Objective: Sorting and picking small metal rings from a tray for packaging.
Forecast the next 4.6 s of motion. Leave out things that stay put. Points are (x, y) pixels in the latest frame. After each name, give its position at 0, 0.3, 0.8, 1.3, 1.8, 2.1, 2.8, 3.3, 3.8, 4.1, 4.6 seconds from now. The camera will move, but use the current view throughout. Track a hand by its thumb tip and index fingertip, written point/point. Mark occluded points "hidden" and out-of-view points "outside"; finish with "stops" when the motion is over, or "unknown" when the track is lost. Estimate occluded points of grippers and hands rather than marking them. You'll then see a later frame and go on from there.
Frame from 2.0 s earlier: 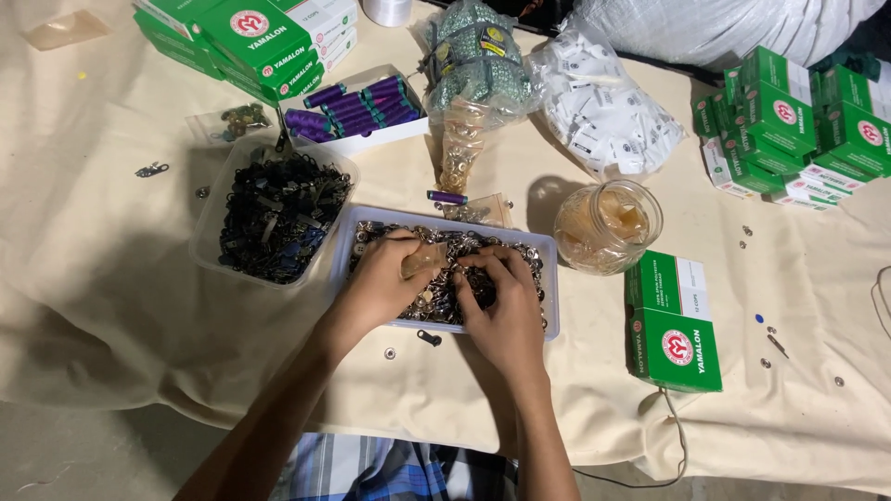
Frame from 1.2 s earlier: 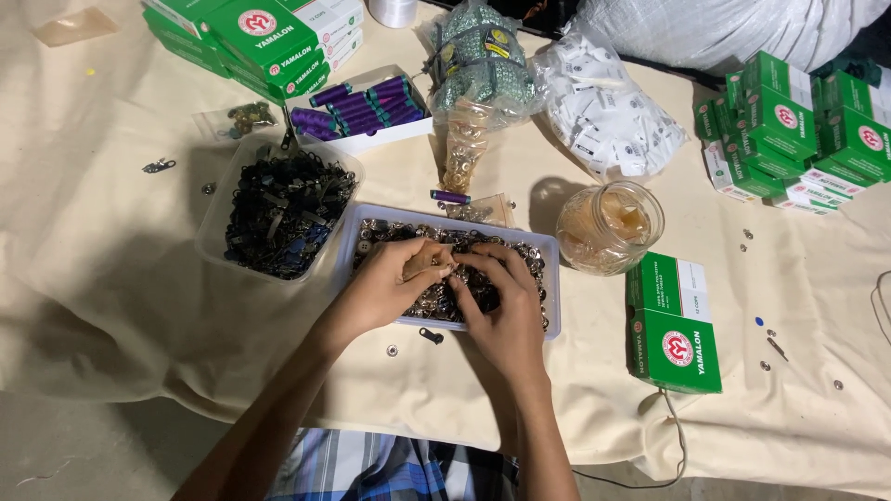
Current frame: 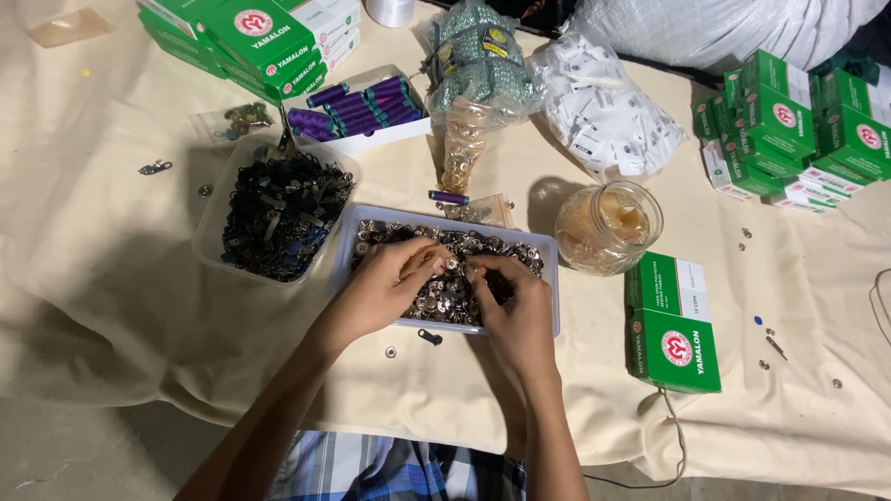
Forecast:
left hand: (432, 262)/(448, 264) (414, 241)/(421, 243) (430, 253)/(438, 273) (444, 273)/(450, 254) (449, 290)/(451, 255) (440, 274)/(451, 255) (436, 267)/(447, 255) (435, 258)/(435, 269) (435, 255)/(449, 246) (425, 245)/(441, 235) (434, 264)/(440, 244)
right hand: (472, 275)/(468, 261) (482, 279)/(478, 251) (445, 293)/(475, 246) (466, 277)/(470, 245) (479, 299)/(468, 245) (474, 281)/(470, 250) (478, 281)/(471, 254) (475, 272)/(468, 260) (466, 289)/(468, 253) (474, 273)/(471, 258) (475, 277)/(469, 260)

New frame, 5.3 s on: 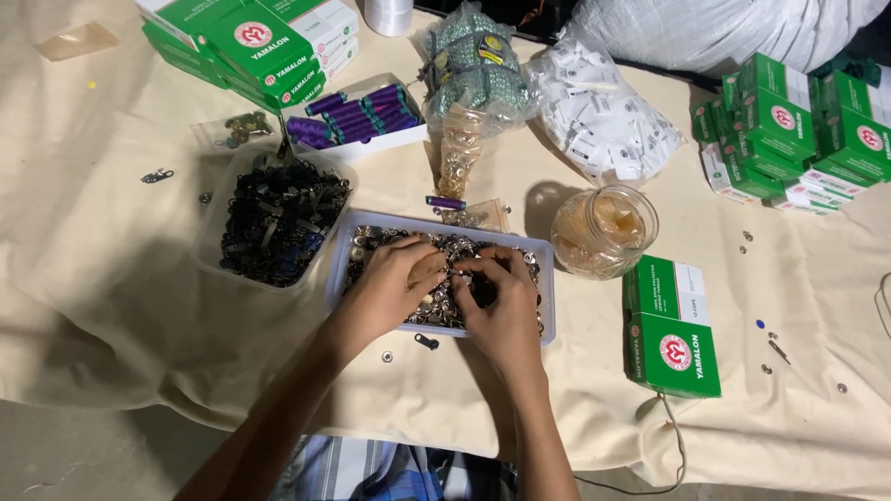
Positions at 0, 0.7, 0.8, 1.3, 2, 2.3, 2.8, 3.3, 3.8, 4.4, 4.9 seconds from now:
small clear brownish plastic pouch: (426, 266) (420, 266) (420, 265) (430, 279) (426, 269) (414, 255) (397, 248) (397, 246) (392, 241) (395, 251) (394, 243)
left hand: (438, 271)/(444, 265) (441, 268)/(435, 276) (441, 269)/(440, 272) (440, 286)/(451, 270) (449, 270)/(442, 281) (428, 244)/(439, 242) (416, 234)/(426, 244) (418, 233)/(408, 245) (415, 246)/(403, 241) (412, 254)/(422, 236) (398, 258)/(398, 226)
right hand: (459, 278)/(458, 266) (455, 276)/(454, 270) (458, 273)/(457, 267) (449, 277)/(448, 272) (488, 258)/(478, 261) (488, 264)/(477, 272) (481, 262)/(471, 272) (481, 262)/(474, 274) (477, 265)/(468, 277) (470, 264)/(463, 278) (511, 274)/(494, 265)

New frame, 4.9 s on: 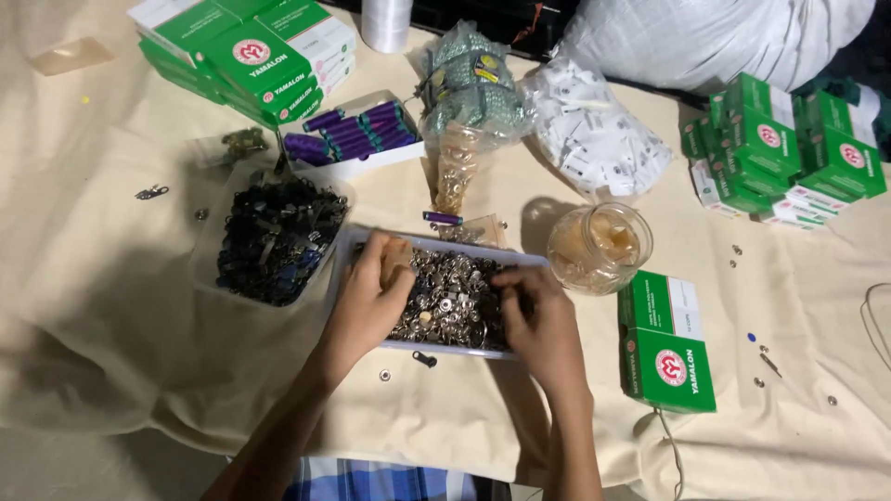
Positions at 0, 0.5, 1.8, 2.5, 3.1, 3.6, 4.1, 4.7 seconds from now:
small clear brownish plastic pouch: (395, 259) (427, 279) (416, 266) (422, 289) (418, 275) (421, 279) (418, 266) (421, 280)
left hand: (400, 275)/(400, 242) (425, 287)/(448, 273) (424, 270)/(435, 255) (433, 305)/(443, 269) (432, 285)/(442, 267) (433, 283)/(448, 272) (420, 272)/(434, 264) (434, 292)/(447, 269)
right hand: (512, 292)/(494, 282) (470, 298)/(468, 272) (470, 299)/(471, 281) (472, 291)/(470, 287) (470, 288)/(459, 281) (461, 296)/(460, 288) (455, 296)/(462, 275) (467, 282)/(471, 277)

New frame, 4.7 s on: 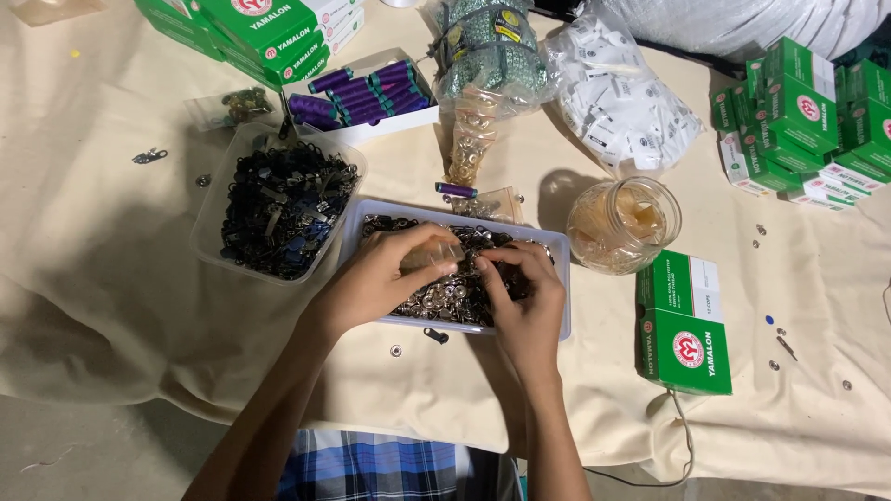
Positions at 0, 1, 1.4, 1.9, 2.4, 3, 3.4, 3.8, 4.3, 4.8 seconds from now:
small clear brownish plastic pouch: (432, 256) (422, 233) (425, 237) (426, 237) (434, 256) (428, 266) (428, 263) (428, 240) (431, 248) (426, 258)
left hand: (446, 269)/(460, 245) (428, 237)/(442, 226) (428, 244)/(439, 236) (433, 239)/(446, 234) (449, 262)/(460, 250) (449, 279)/(459, 259) (450, 273)/(463, 257) (435, 245)/(446, 240) (438, 254)/(452, 240) (444, 268)/(452, 251)
right hand: (480, 259)/(484, 253) (500, 283)/(485, 265) (460, 302)/(450, 288) (500, 279)/(502, 260) (459, 277)/(465, 255) (463, 277)/(465, 258) (475, 273)/(470, 254) (513, 274)/(503, 249) (469, 284)/(483, 256) (471, 280)/(483, 250)

